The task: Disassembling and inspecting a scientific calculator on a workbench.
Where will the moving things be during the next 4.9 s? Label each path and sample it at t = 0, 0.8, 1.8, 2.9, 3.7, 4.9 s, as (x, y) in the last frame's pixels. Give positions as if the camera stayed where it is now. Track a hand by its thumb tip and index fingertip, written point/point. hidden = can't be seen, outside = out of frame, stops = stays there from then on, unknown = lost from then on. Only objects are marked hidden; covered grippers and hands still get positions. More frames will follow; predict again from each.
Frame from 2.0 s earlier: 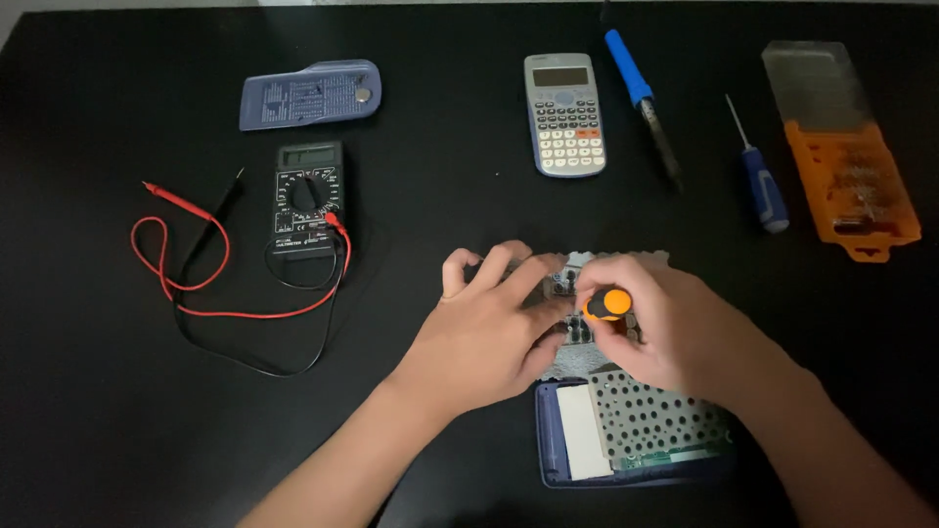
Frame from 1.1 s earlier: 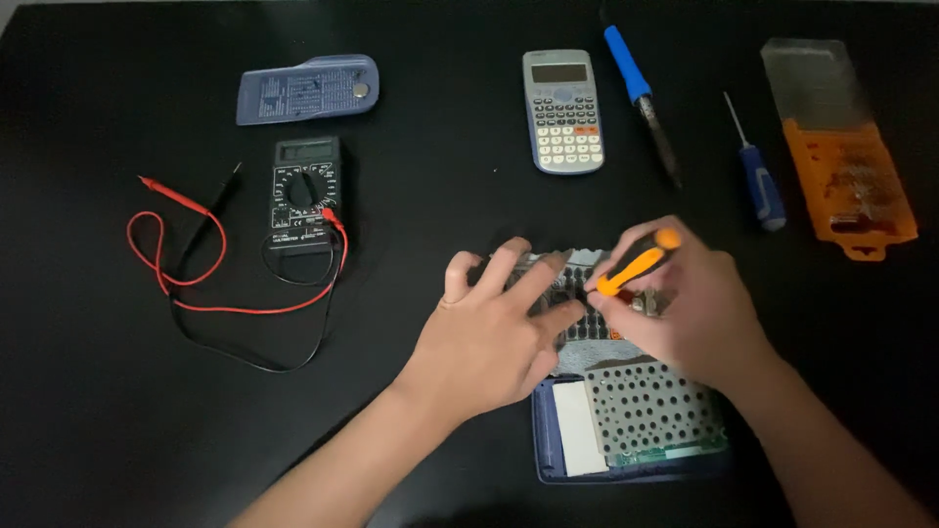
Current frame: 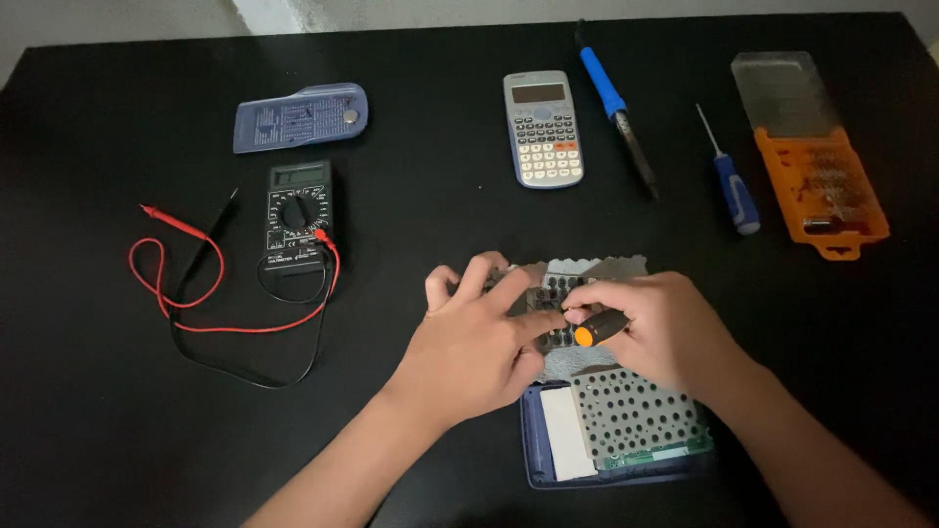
orange and black screwdriver: (597, 327) (654, 291) (651, 307) (642, 264) (766, 192) (690, 222)
left hand: (526, 345)/(558, 314) (543, 341)/(555, 319) (559, 329)/(560, 326) (568, 334)/(565, 320) (471, 297)/(505, 275) (436, 297)/(474, 249)
right hand: (583, 332)/(570, 307) (603, 300)/(588, 285) (584, 313)/(587, 311) (608, 279)/(608, 232) (736, 209)/(792, 155) (683, 236)/(707, 191)

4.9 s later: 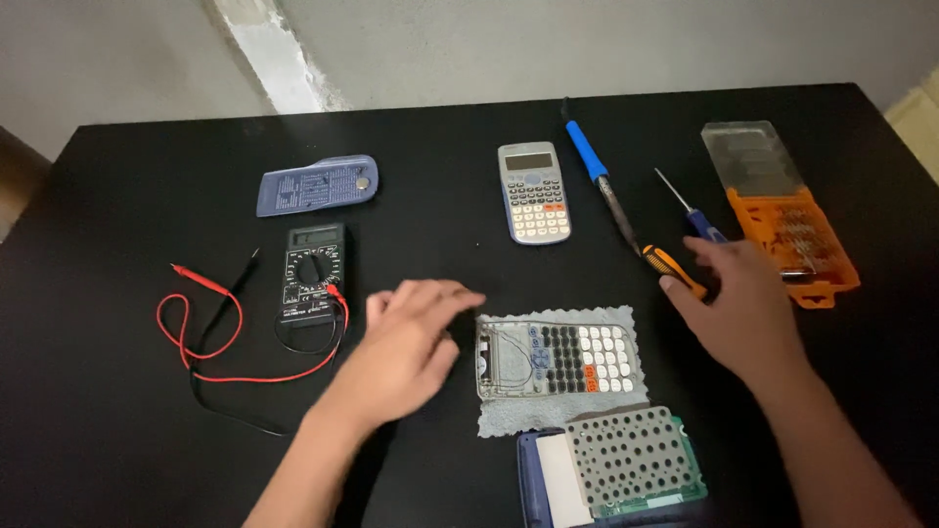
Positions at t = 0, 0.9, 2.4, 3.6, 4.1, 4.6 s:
calculator front shell with keys: (558, 359) (558, 359) (543, 355) (489, 360) (488, 360) (484, 365)
left hand: (442, 347)/(477, 302) (454, 340)/(472, 309) (465, 377)/(480, 345) (473, 388)/(500, 336) (472, 391)/(498, 339) (472, 389)/(487, 369)
right hand: (673, 287)/(692, 246) (636, 518)/(604, 418) (515, 380)/(515, 389) (496, 379)/(511, 377) (505, 376)/(517, 382) (503, 375)/(509, 379)

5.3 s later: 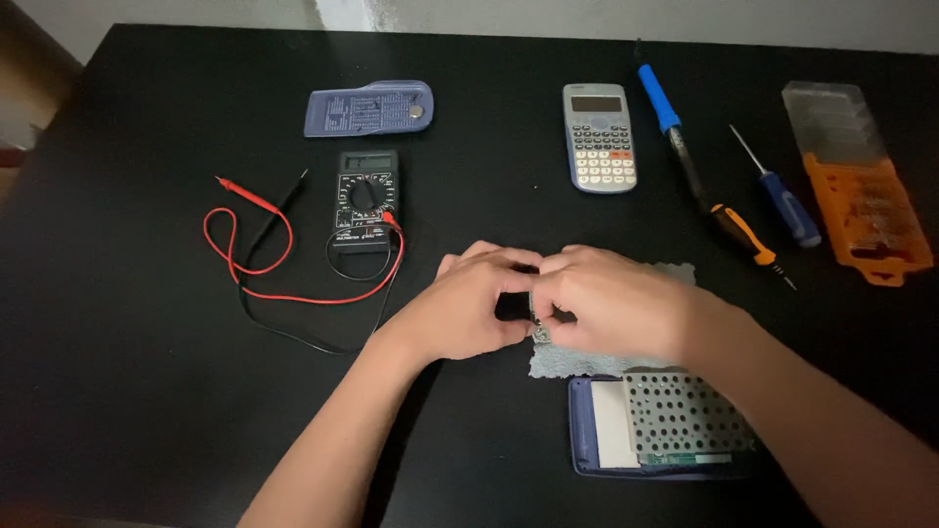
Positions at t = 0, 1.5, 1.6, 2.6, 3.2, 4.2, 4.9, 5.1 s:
calculator front shell with keys: (538, 315) (538, 322) (539, 326) (546, 335) (542, 302) (543, 324) (542, 323) (542, 317)
left hand: (530, 331)/(550, 302) (534, 332)/(538, 323) (532, 333)/(538, 324) (533, 333)/(542, 309) (531, 337)/(538, 232) stops

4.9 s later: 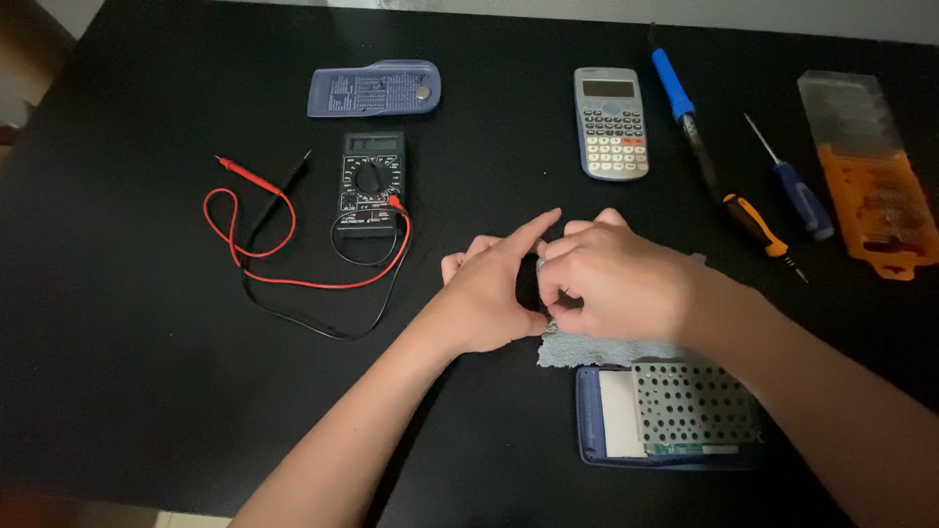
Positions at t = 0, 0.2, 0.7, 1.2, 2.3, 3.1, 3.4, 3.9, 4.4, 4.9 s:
calculator front shell with keys: (549, 309) (548, 303) (550, 291) (551, 289) (620, 292) (623, 293) (618, 292) (648, 305) (639, 299) (633, 296)
gray rubber keypad membrane with black dots: (695, 403) (695, 403) (695, 403) (695, 403) (697, 408) (722, 309) (707, 298) (704, 267) (693, 271) (677, 267)
left hand: (538, 327)/(545, 220) (541, 326)/(545, 219) (541, 325)/(547, 220) (544, 325)/(548, 217) (543, 335)/(564, 230) (548, 333)/(572, 232) (613, 292)/(617, 221) (638, 246)/(644, 237) (582, 275)/(601, 213) (581, 340)/(583, 219)
right hand: (563, 311)/(572, 309) (565, 308)/(575, 307) (576, 320)/(586, 315) (572, 322)/(587, 317) (697, 466)/(673, 364) (728, 288)/(703, 282) (707, 274)/(676, 268) (715, 254)/(694, 228) (714, 253)/(688, 232) (684, 255)/(663, 235)

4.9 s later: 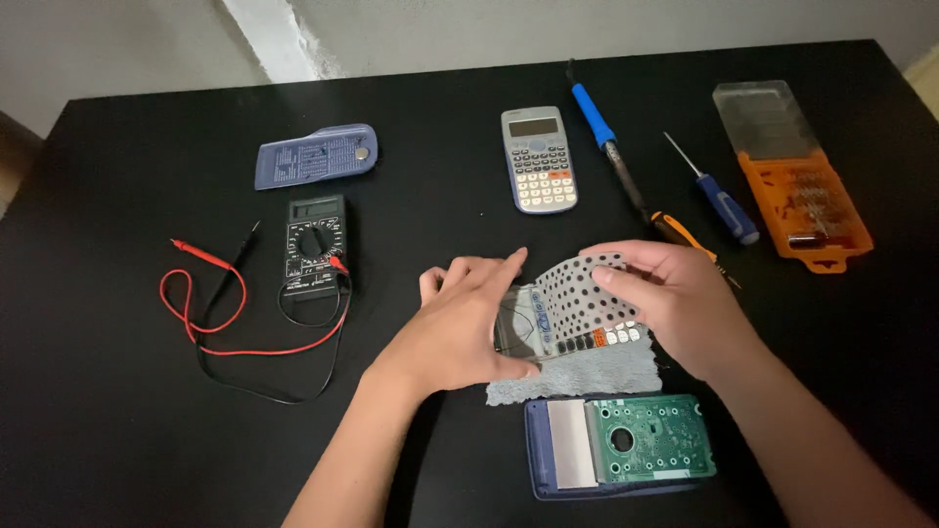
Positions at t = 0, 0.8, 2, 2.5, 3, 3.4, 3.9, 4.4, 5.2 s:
gray rubber keypad membrane with black dots: (590, 295) (580, 306) (583, 313) (584, 312) (586, 313) (589, 312) (586, 312) (576, 313) (576, 313)
left hand: (524, 372)/(515, 256) (528, 373)/(522, 261) (529, 378)/(541, 315) (549, 351)/(537, 316) (547, 342)/(538, 320) (546, 342)/(548, 313) (552, 352)/(552, 310) (560, 346)/(548, 272) (483, 262)/(482, 230)
right hand: (604, 280)/(588, 262) (603, 289)/(595, 266) (610, 302)/(607, 275) (613, 300)/(617, 275) (626, 318)/(622, 275) (625, 315)/(624, 274) (633, 328)/(626, 275) (643, 301)/(635, 265) (646, 484)/(621, 399)

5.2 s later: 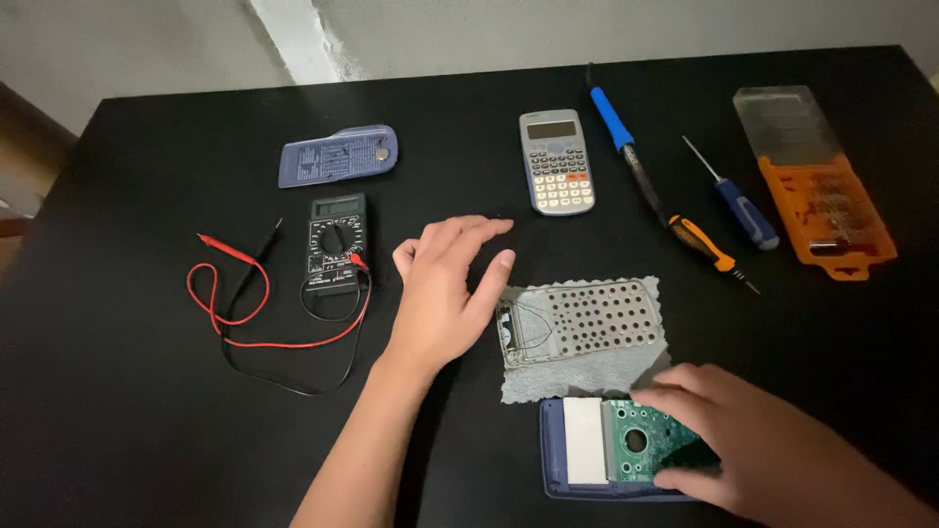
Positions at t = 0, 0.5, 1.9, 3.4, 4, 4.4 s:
calculator front shell with keys: (580, 321) (580, 321) (559, 316) (565, 325) (556, 326) (550, 325)
green circuit board with white display panel: (640, 440) (640, 440) (640, 440) (636, 318) (625, 327) (603, 325)
left hand: (509, 262)/(508, 230) (491, 275)/(502, 242) (509, 370)/(533, 293) (503, 370)/(532, 262) stops
right hand: (669, 491)/(643, 403) (642, 411)/(625, 371) (544, 346)/(542, 354) (659, 363)/(614, 302) (660, 361)/(599, 317) (632, 352)/(575, 314)

